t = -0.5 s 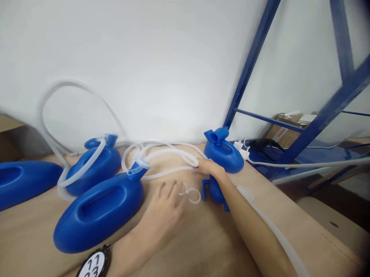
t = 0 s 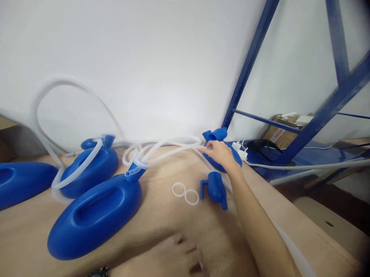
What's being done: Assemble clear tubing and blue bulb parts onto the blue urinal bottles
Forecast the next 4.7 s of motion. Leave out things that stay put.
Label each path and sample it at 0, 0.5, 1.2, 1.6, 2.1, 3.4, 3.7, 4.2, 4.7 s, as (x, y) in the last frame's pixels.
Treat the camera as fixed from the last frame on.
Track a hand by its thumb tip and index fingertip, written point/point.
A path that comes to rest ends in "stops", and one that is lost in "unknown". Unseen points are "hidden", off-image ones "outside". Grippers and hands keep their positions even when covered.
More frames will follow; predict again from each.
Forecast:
blue bulb part with hook: (216, 189) (216, 189) (216, 189) (216, 189) (220, 189) (137, 155) (145, 154) (140, 135) (141, 143)
clear corrugated tube: (176, 151) (180, 150) (187, 147) (191, 164) (194, 171) (193, 190) (190, 205) stops
left hand: (197, 273)/(200, 269) (168, 198)/(176, 186) (168, 193)/(172, 187) (172, 197)/(181, 186) (232, 202)/(219, 167) (140, 154)/(132, 135) (148, 150)/(133, 140) (144, 138)/(111, 117) (147, 149)/(124, 131)

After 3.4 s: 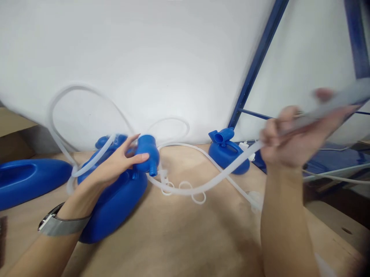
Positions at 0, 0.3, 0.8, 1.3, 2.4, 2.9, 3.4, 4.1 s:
blue bulb part with hook: (147, 154) (155, 153) (154, 135) (155, 141) (163, 149) (171, 153) (177, 160) (184, 164)
clear corrugated tube: (202, 189) (200, 203) (201, 203) (199, 201) (200, 200) (201, 200) (201, 204) (200, 189)
left hand: (150, 153)/(142, 135) (158, 149)/(143, 140) (156, 137)/(125, 118) (159, 148)/(136, 130) (158, 167)/(143, 133) (156, 164)/(158, 153) (168, 171)/(161, 157) (180, 160)/(175, 167)
right hand: (336, 106)/(275, 110) (180, 161)/(185, 170) (190, 145)/(193, 156) (198, 134)/(203, 150) (206, 133)/(213, 154) (208, 132)/(218, 153) (203, 137)/(217, 154) (209, 141)/(213, 161)

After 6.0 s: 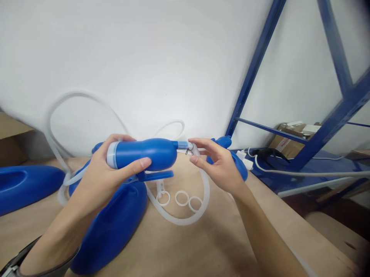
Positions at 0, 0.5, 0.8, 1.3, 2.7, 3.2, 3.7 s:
blue bulb part with hook: (146, 157) (150, 160) (152, 161) (151, 162) (127, 155) (112, 167) (101, 176)
clear corrugated tube: (186, 222) (188, 223) (188, 220) (192, 227) (187, 220) (189, 269) (188, 276)
right hand: (189, 155)/(186, 143) (187, 160)/(190, 147) (188, 157)/(188, 146) (185, 159)/(185, 145) (181, 161)/(179, 160) (163, 232)/(141, 185) outside/(127, 215)

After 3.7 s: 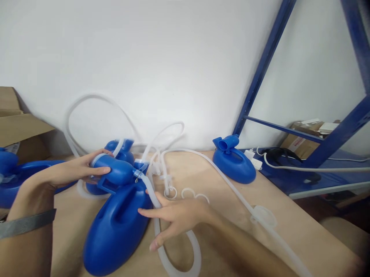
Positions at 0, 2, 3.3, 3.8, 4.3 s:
blue bulb part with hook: (114, 171) (104, 168) stops
clear corrugated tube: (194, 265) (172, 256) stops
blue bulb part with hook: (230, 142) (230, 142) (229, 146) (225, 146) (214, 148)
white plastic ring: (171, 193) hidden (157, 195) (182, 165) (192, 163)
left hand: (115, 166)/(117, 156) (158, 188)/(161, 191) (153, 198)/(162, 194) (183, 171)/(185, 161) (194, 168)/(198, 158)
right hand: (153, 265)/(138, 207) (227, 149)/(236, 135) (222, 151)/(232, 137) (217, 158)/(227, 138) (217, 154)/(219, 145)

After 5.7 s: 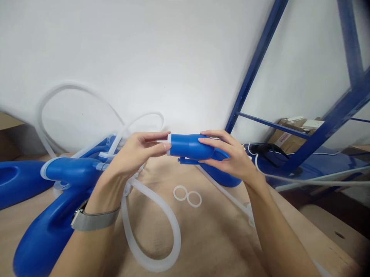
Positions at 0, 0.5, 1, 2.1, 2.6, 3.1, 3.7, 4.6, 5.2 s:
blue urinal bottle: (223, 175) (223, 175) (223, 175) (218, 169) (218, 166) (214, 167) (215, 170) (211, 174) (211, 177)
blue bulb part with hook: (192, 147) (183, 153) (183, 152) (174, 187) (157, 184) (170, 186) stops
white plastic ring: (169, 144) (156, 150) (159, 150) (159, 180) (143, 182) (153, 189) stops
white plastic ring: (180, 193) (180, 193) (180, 193) (180, 193) (180, 193) (177, 206) (180, 206) (187, 206) (186, 160)
left hand: (173, 145)/(173, 132) (165, 160)/(167, 140) (167, 154)/(166, 150) (158, 189)/(157, 179) (140, 190)/(143, 180) (175, 201)/(177, 190) (180, 201)/(180, 194) (183, 207)/(187, 202) (186, 162)/(180, 162)
right hand: (201, 158)/(196, 139) (195, 171)/(189, 146) (194, 169)/(188, 146) (202, 154)/(203, 143) (209, 150)/(210, 148) (210, 150)/(202, 151) (211, 157)/(206, 152) (209, 162)/(204, 156) (210, 167)/(203, 160)

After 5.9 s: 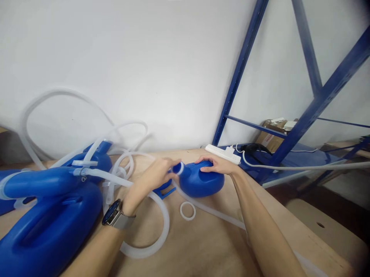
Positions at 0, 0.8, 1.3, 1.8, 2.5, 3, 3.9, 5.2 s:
blue urinal bottle: (201, 180) (202, 182) (203, 181) (202, 181) (206, 172) (208, 169) stops
white plastic ring: (146, 192) (146, 192) (146, 192) (146, 192) (146, 192) (146, 192) (155, 184) (157, 181)
white plastic ring: (178, 168) (183, 168) (182, 169) (180, 170) (182, 154) (185, 149) (185, 149) hidden
clear tube with round cap: (240, 223) (240, 223) (240, 223) (240, 223) (240, 223) (240, 223) (240, 223) (213, 149)
left hand: (176, 175)/(182, 163) (174, 170)/(182, 172) (175, 170)/(181, 171) (178, 176)/(180, 169) (119, 236)/(151, 196) unknown
right hand: (199, 170)/(195, 165) (199, 171)/(195, 166) (199, 170)/(195, 166) (198, 170)/(194, 166) (199, 158)/(196, 156) (183, 165)/(181, 153) (167, 192)/(166, 177) (197, 144)/(196, 142)

